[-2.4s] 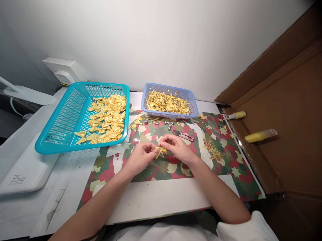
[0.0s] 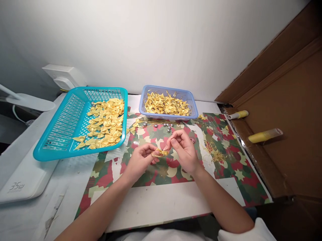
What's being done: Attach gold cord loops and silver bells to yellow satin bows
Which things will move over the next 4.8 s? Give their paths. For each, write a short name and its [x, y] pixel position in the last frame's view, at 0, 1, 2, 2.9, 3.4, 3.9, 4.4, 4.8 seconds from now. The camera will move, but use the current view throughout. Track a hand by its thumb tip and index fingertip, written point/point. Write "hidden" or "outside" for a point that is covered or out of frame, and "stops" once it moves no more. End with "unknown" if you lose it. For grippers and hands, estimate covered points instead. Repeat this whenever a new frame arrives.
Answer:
yellow satin bow with gold cord loop: [162, 153] [160, 154] [158, 144] [155, 149] [154, 148] [152, 145] [147, 145] [148, 147]
left hand: [163, 151]/[158, 154] [161, 157]/[157, 156] [159, 142]/[158, 151] [155, 145]/[158, 145] [155, 143]/[155, 146] [155, 145]/[153, 146] [155, 144]/[150, 140] [156, 147]/[152, 146]
right hand: [172, 139]/[172, 142] [172, 141]/[173, 144] [157, 136]/[159, 137] [154, 143]/[154, 146] [155, 146]/[156, 144] [157, 143]/[159, 144] [155, 141]/[154, 141] [157, 143]/[157, 140]

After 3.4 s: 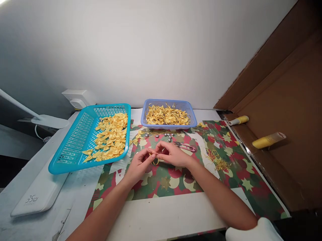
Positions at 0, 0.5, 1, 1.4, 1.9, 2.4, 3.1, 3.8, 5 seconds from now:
yellow satin bow with gold cord loop: [155, 158] [154, 155] [149, 156] [150, 157] [150, 165] [142, 160] [143, 158] [146, 158] [152, 158]
pink-handled thread snips: [185, 146] [185, 146] [185, 146] [185, 146] [180, 144] [177, 143] [162, 155] [159, 155] hidden
left hand: [156, 153]/[157, 156] [156, 155]/[155, 157] [156, 154]/[152, 151] [157, 157]/[154, 156] [158, 162]/[157, 165] [154, 155]/[151, 159] [154, 155]/[151, 159] [156, 158]/[154, 162] [157, 156]/[157, 158]
right hand: [156, 156]/[157, 154] [158, 153]/[160, 154] [157, 151]/[156, 151] [158, 152]/[158, 150] [171, 150]/[167, 151] [178, 146]/[179, 146] [163, 156]/[166, 158] [158, 155]/[158, 160] [159, 152]/[157, 154]

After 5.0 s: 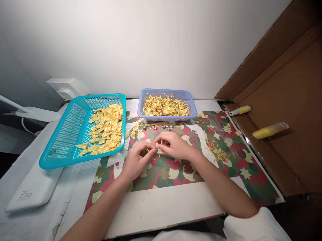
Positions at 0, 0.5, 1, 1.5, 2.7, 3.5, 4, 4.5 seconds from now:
right hand: [157, 145]/[155, 147] [157, 146]/[160, 151] [158, 144]/[159, 148] [156, 144]/[157, 148] [155, 146]/[154, 147] [155, 148]/[153, 150] [154, 150]/[151, 145] [158, 147]/[157, 150]

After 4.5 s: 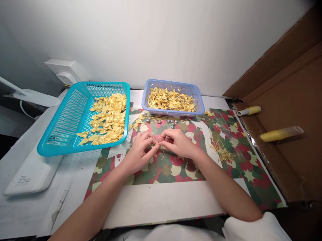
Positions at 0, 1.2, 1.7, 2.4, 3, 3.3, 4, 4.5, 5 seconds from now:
left hand: [158, 145]/[157, 151] [156, 142]/[160, 139] [156, 143]/[157, 146] [159, 143]/[158, 147] [158, 144]/[157, 148] [158, 144]/[157, 149] [156, 144]/[155, 149] [157, 143]/[156, 149] [154, 143]/[154, 152]

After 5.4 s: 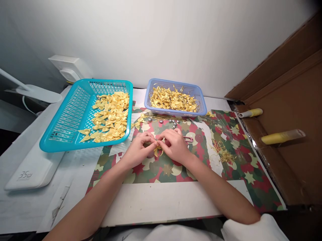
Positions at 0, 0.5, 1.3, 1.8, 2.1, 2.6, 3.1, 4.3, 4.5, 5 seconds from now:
left hand: [158, 141]/[156, 151] [157, 139]/[156, 146] [157, 141]/[157, 147] [155, 140]/[158, 145] stops

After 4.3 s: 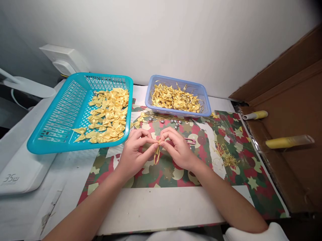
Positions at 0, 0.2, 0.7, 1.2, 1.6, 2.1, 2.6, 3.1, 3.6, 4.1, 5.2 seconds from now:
right hand: [161, 140]/[162, 147] [160, 140]/[163, 147] [159, 144]/[162, 146] [160, 143]/[162, 145] [160, 143]/[162, 147] [161, 143]/[163, 147] [160, 143]/[161, 147] [160, 144]/[163, 149] [161, 143]/[162, 149] [159, 146]/[157, 146] [163, 147]/[162, 150]

